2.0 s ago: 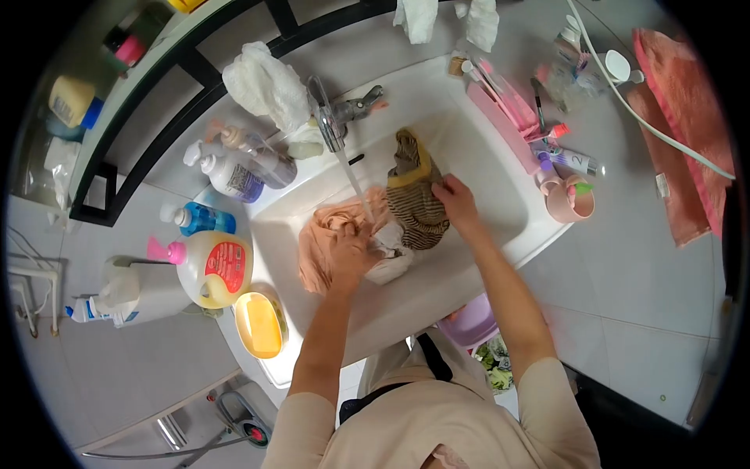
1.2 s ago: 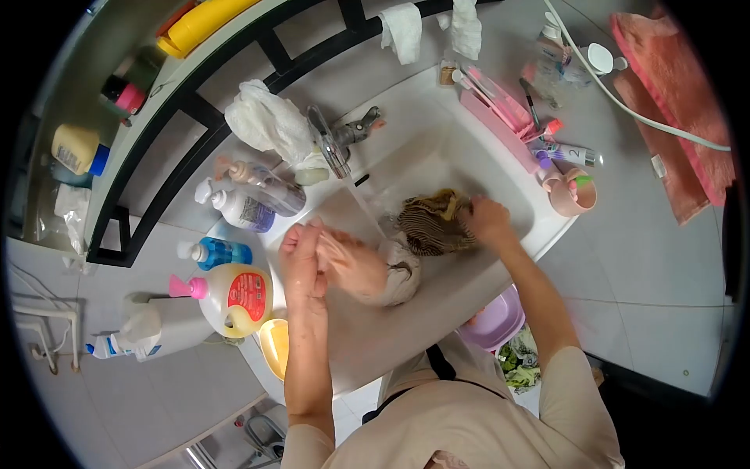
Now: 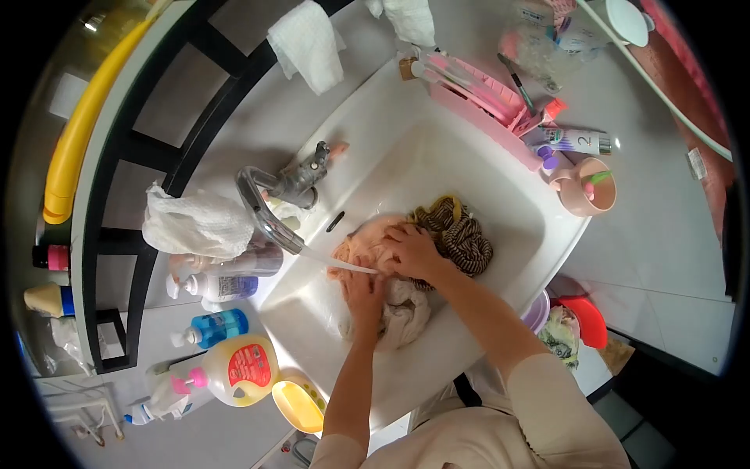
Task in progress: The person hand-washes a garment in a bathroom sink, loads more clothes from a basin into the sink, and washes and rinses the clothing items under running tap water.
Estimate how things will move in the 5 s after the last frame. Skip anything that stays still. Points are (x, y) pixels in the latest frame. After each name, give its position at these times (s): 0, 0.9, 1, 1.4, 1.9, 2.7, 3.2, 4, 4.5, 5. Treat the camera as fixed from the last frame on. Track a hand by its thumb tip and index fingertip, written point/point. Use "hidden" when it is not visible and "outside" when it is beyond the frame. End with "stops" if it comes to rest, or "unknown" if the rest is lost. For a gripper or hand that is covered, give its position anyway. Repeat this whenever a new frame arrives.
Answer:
peach garment: (373, 244) (362, 271) (365, 273) (363, 271) (360, 266) (357, 264) (356, 274) (350, 271) (353, 281) (349, 300)
left hand: (379, 276)/(359, 259) (392, 289)/(374, 274) (394, 292)/(377, 275) (398, 292)/(380, 277) (392, 295)/(375, 278) (387, 288)/(373, 273) (322, 283)/(313, 279) (361, 290)/(345, 271) (346, 291)/(339, 282) (307, 283)/(315, 274)
right hand: (392, 256)/(385, 235) (377, 280)/(379, 272) (378, 282)/(379, 275) (365, 278)/(366, 268) (364, 266)/(363, 253) (367, 255)/(373, 249) (379, 246)/(384, 237) (364, 286)/(358, 251) (372, 280)/(366, 265) (345, 288)/(334, 275)

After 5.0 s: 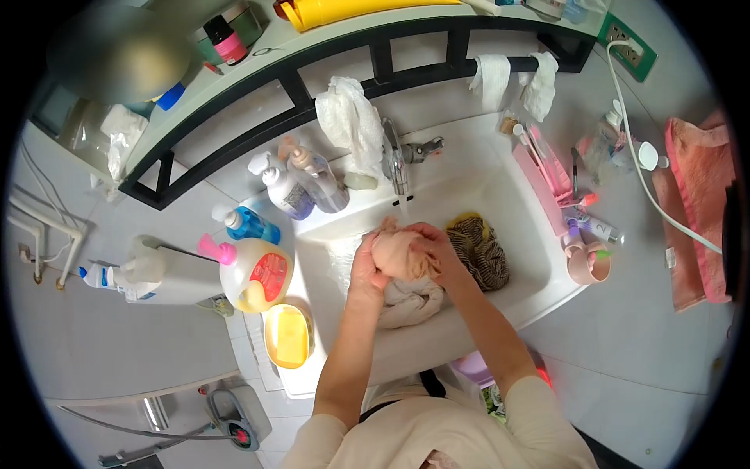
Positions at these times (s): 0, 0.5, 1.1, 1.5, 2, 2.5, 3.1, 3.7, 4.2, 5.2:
peach garment: (403, 254) (426, 257) (420, 262) (423, 267) (436, 310) (439, 314) (492, 334) (478, 356) stops
striped garment with yellow trim: (478, 251) (478, 251) (478, 251) (478, 251) (478, 251) (478, 251) (478, 251) (478, 251) (457, 258) (438, 247)
left hand: (375, 227)/(383, 225) (402, 236)/(404, 235) (395, 232)/(405, 228) (431, 249)/(429, 247) (449, 323)/(452, 320) (443, 323)/(446, 315) (482, 343)/(486, 329) (471, 337)/(470, 328) (412, 312)/(409, 299) (420, 248)/(406, 232)
right hand: (413, 240)/(406, 229) (451, 233)/(428, 226) (423, 232)/(422, 220) (439, 234)/(420, 239) (405, 294)/(413, 297) (403, 302)/(408, 300) (502, 337)/(494, 315) (514, 352)/(514, 346) (464, 259)/(467, 251) (457, 234)/(463, 228)

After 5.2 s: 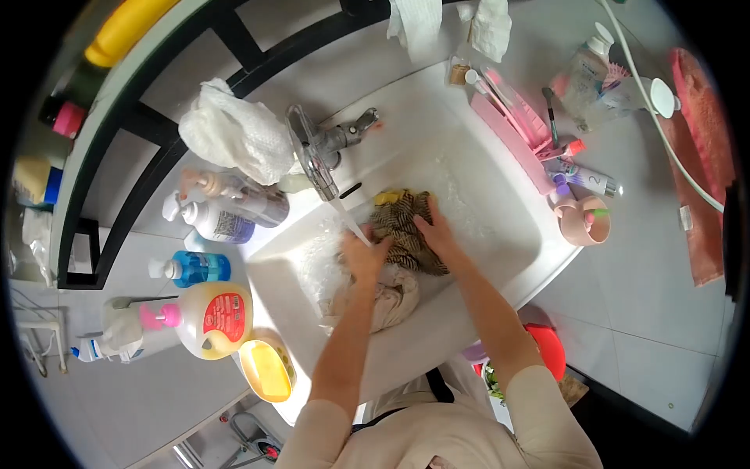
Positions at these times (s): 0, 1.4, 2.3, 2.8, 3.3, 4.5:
striped garment with yellow trim: (405, 231) (370, 239) (371, 245) (374, 262) (320, 230) (356, 244)
left hand: (384, 239)/(364, 224) (325, 259)/(308, 259) (342, 271)/(325, 256) (342, 283)/(339, 271) (188, 246)/(179, 227) (368, 263)/(361, 247)
right hand: (422, 214)/(430, 204) (426, 199)/(431, 195) (413, 220)/(422, 211) (420, 252)/(427, 235) (443, 137)/(478, 105) (390, 252)/(391, 232)

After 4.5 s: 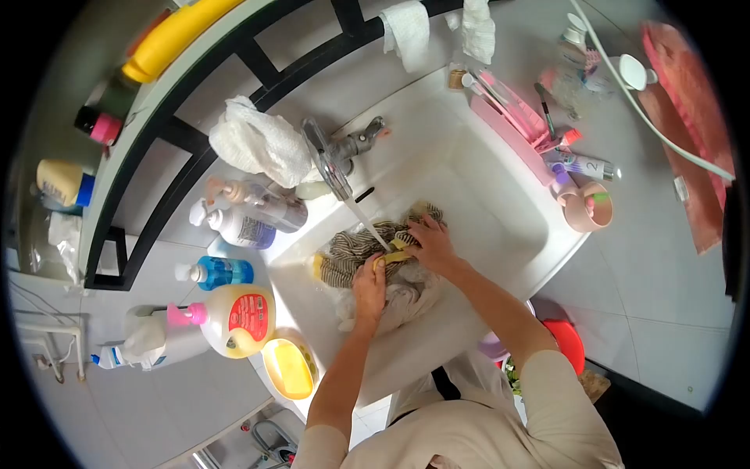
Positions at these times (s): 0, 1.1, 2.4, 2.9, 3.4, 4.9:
striped garment with yellow trim: (373, 246) (397, 241) (376, 268) (418, 247) (409, 247) (437, 295)
left hand: (384, 262)/(376, 247) (393, 255)/(377, 235) (348, 246)/(358, 237) (372, 250)/(390, 237) (355, 245)/(367, 235) (451, 340)/(449, 332)
right hand: (404, 251)/(405, 232) (433, 239)/(422, 216) (383, 287)/(362, 243) (404, 223)/(380, 202) (409, 232)/(394, 220) (392, 305)/(401, 304)

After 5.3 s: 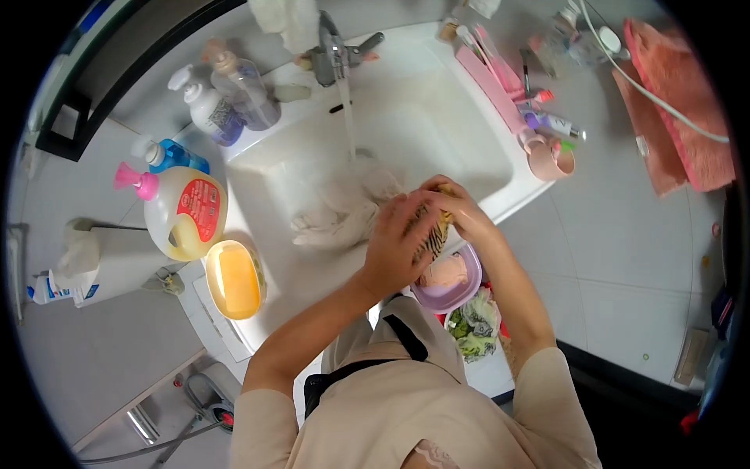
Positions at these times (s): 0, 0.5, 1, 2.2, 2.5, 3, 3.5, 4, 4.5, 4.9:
striped garment with yellow trim: (432, 229) (476, 285) (448, 285) stops
white garment: (342, 215) (342, 215) (342, 215) (345, 188) (338, 203) (362, 203) (340, 193) (356, 193) (396, 125) outside
left hand: (429, 244)/(436, 218) (492, 286)/(483, 267) (372, 226)/(371, 217) (330, 147)/(318, 145) (398, 150)/(385, 145) (376, 147)/(364, 146) (314, 148)/(308, 151) (355, 168)/(339, 160) (410, 100)/(403, 77) unknown
right hand: (426, 198)/(421, 192) (511, 279)/(507, 279) (463, 245)/(460, 238) (391, 142)/(386, 146) (392, 145)/(378, 145) (378, 136)/(371, 140) (390, 135)/(386, 139) (380, 149)/(381, 154) (433, 106)/(436, 64) (381, 137)/(392, 80)

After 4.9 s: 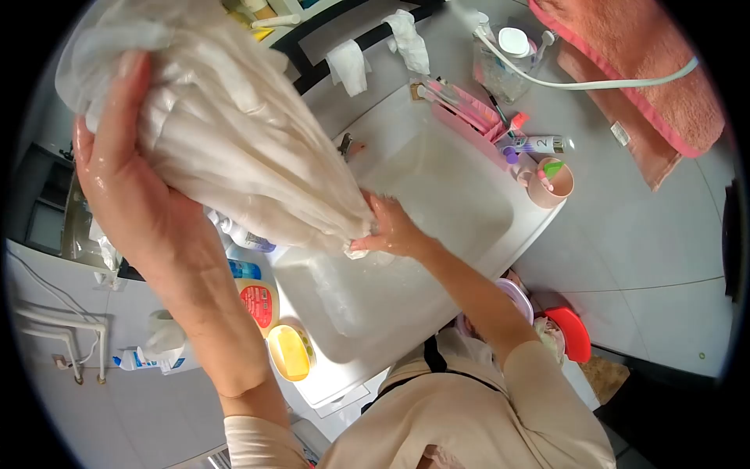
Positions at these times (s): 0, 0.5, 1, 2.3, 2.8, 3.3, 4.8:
white garment: (234, 129) (372, 261) (340, 238) (388, 254) (369, 236) (384, 237) (377, 243)
left hand: (143, 71)/(137, 63) (350, 281)/(337, 275) (351, 259)/(330, 240) (380, 241)/(369, 229) (348, 249)/(326, 235) (396, 257)/(373, 228) (342, 249)/(355, 235)
right hand: (352, 245)/(352, 191) (417, 231)/(409, 220) (342, 221)/(321, 198) (376, 232)/(376, 224) (397, 216)/(402, 204) (386, 230)/(383, 211) (414, 194)/(397, 193)

